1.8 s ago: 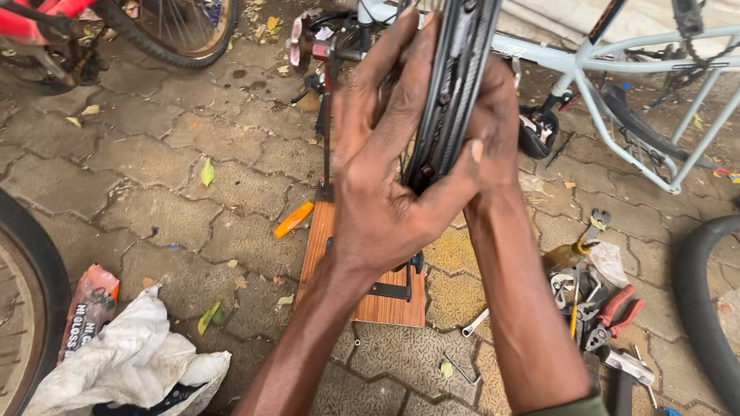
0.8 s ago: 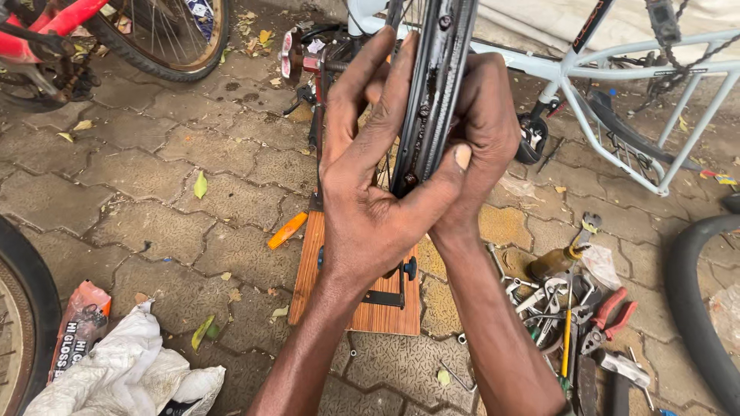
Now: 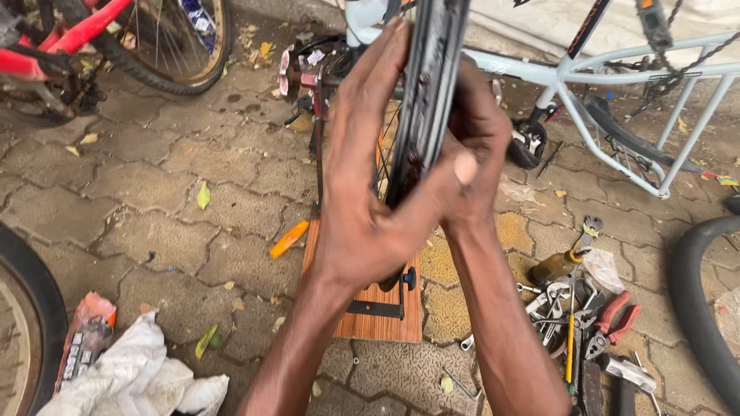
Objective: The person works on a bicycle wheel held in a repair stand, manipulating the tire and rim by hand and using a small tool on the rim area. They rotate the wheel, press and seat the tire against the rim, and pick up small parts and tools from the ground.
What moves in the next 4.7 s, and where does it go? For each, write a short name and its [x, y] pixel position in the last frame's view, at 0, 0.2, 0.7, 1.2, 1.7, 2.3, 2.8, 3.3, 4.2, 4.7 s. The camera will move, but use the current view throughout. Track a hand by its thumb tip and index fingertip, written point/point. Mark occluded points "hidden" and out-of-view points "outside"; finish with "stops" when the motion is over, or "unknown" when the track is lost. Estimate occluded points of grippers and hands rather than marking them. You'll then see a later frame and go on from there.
black bicycle wheel without tire: [425, 116] [426, 103] [424, 128] [420, 123] [422, 134] [418, 131] [430, 101] [433, 109] [424, 116] [421, 124]
small round metal spoke wrench: hidden hidden [408, 80] hidden hidden hidden [470, 61] [446, 63] [406, 67] hidden
left hand: [455, 169]/[383, 52] [453, 155]/[388, 44] [376, 90]/[425, 61] [392, 77]/[420, 105] [384, 72]/[421, 101] [398, 211]/[389, 171] [413, 134]/[391, 81] [418, 106]/[401, 49] [382, 60]/[431, 65] [415, 42]/[427, 110]
right hand: [430, 110]/[436, 64] [443, 66]/[419, 38] [436, 93]/[438, 65] [402, 126]/[432, 93] [396, 136]/[418, 71] [396, 78]/[420, 38] [452, 91]/[480, 62] [430, 78]/[425, 43] [451, 99]/[447, 58] [403, 115]/[429, 96]

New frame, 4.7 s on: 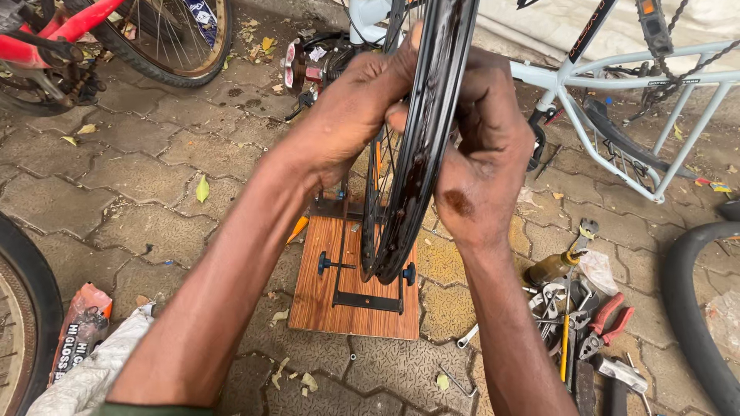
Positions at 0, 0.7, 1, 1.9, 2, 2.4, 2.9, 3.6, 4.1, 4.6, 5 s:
black bicycle wheel without tire: [425, 127] [431, 122] [431, 120] [431, 115] [424, 129] [429, 109] stops
left hand: [422, 47]/[431, 113] [450, 185]/[388, 95] [463, 169]/[398, 63] [478, 139]/[408, 30] [467, 116]/[399, 14] [475, 171]/[398, 62] [472, 190]/[393, 78] [508, 159]/[405, 15] [484, 167]/[393, 47] [488, 175]/[404, 50] [489, 188]/[400, 62]
right hand: [408, 118]/[435, 101] [435, 134]/[451, 99] [446, 91]/[433, 68] [448, 84]/[452, 73] [462, 78]/[480, 64] [417, 105]/[420, 75] [407, 98]/[436, 40] [443, 75]/[458, 71] [434, 81]/[423, 54] [424, 102]/[441, 54] [393, 31]/[433, 36]

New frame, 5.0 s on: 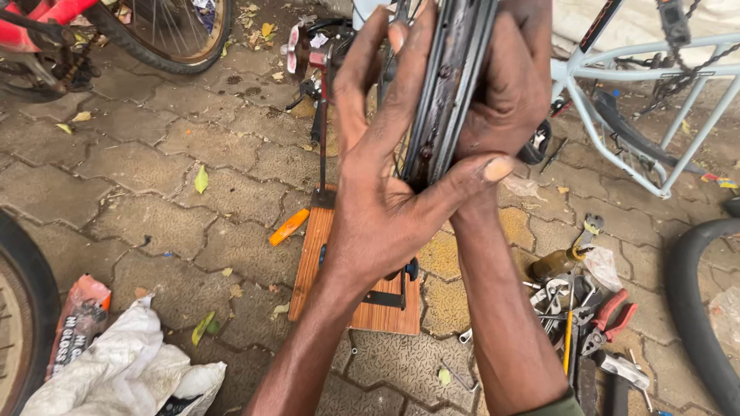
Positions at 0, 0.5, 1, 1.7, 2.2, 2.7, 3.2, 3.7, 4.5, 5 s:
black bicycle wheel without tire: [444, 104] [446, 99] [441, 105] [442, 101] [441, 105] [440, 101] [439, 100] [442, 93] [422, 161] [396, 186]
small round metal spoke wrench: hidden hidden [486, 84] hidden hidden hidden hidden hidden [502, 163] [457, 292]
left hand: [497, 180]/[419, 62] [501, 179]/[432, 54] [494, 183]/[391, 19] [494, 166]/[411, 42] [507, 166]/[425, 42] [500, 127]/[417, 3] [498, 154]/[409, 35] [500, 177]/[417, 53] [396, 230]/[397, 185] [318, 228]/[348, 224]
right hand: [411, 32]/[448, 36] [441, 93]/[459, 75] [469, 109]/[503, 65] [434, 96]/[442, 35] [415, 76]/[454, 37] [452, 79]/[457, 54] [429, 83]/[423, 63] [409, 62]/[451, 10] [509, 174]/[517, 169] [454, 295]/[459, 299]

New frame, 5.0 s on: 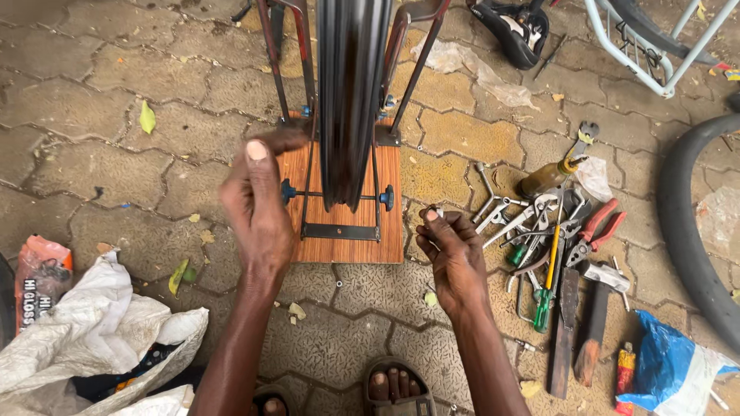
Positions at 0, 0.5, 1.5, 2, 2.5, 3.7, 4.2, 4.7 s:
black bicycle wheel without tire: [350, 92] [350, 108] [352, 108] [350, 108] [351, 110] [334, 110] [330, 106] [331, 103]
small round metal spoke wrench: [437, 214] [420, 224] [415, 230] [413, 233] [410, 233] [413, 239] [413, 238] [414, 211]
left hand: [256, 153]/[300, 147] [333, 192]/[311, 171] [353, 187]/[324, 175] [346, 196]/[340, 187] [339, 189]/[310, 169] [339, 219]/[336, 192] [341, 218]/[332, 184] [339, 212]/[343, 189]
right hand: [434, 218]/[439, 221] [417, 227]/[420, 232] unknown

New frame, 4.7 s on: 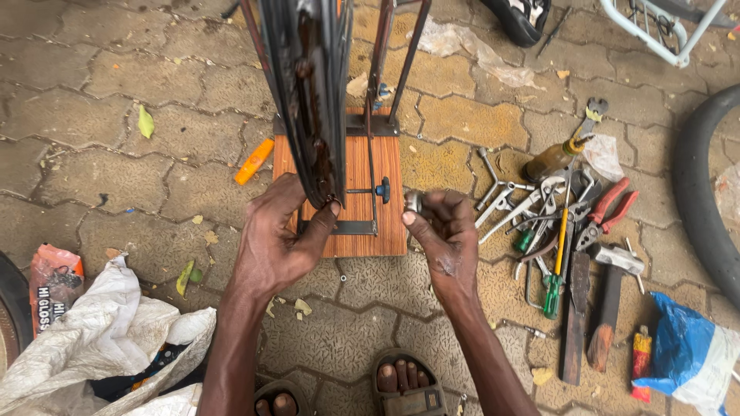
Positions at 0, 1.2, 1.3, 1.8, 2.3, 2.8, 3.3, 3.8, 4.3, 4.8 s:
black bicycle wheel without tire: [312, 92] outside outside outside outside outside outside [338, 19] [355, 78] [344, 86]
small round metal spoke wrench: [413, 203] hidden hidden hidden hidden hidden hidden outside [446, 176] [424, 210]
left hand: [328, 210]/[332, 185] outside outside outside outside outside outside [317, 29]/outside [237, 122]/[293, 136] [250, 143]/[288, 136]
right hand: [408, 218]/[423, 202] outside outside outside outside outside outside [436, 1]/[442, 9] [447, 187]/[451, 185] [417, 215]/[421, 214]

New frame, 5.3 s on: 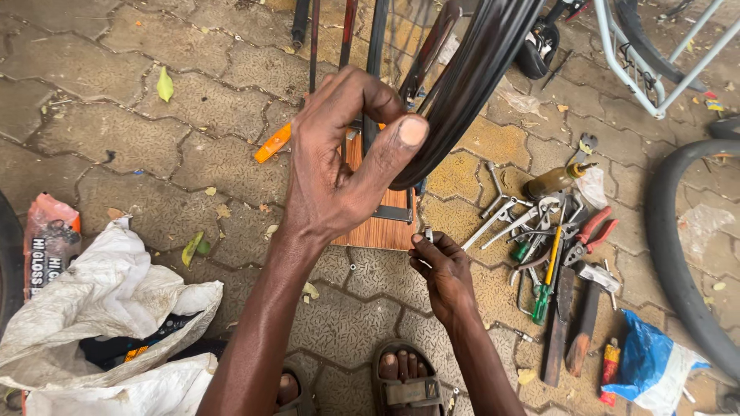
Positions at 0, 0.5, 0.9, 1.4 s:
black bicycle wheel without tire: [457, 90] [467, 97] [468, 102] [469, 73]
small round metal spoke wrench: [427, 236] [420, 249] [419, 252] [430, 248]
left hand: [415, 138]/[390, 135] [449, 148]/[405, 150] [450, 150]/[410, 155] [441, 152]/[405, 156]
right hand: [416, 237]/[421, 243] [411, 253]/[415, 257] [409, 256]/[413, 259] [422, 250]/[420, 249]

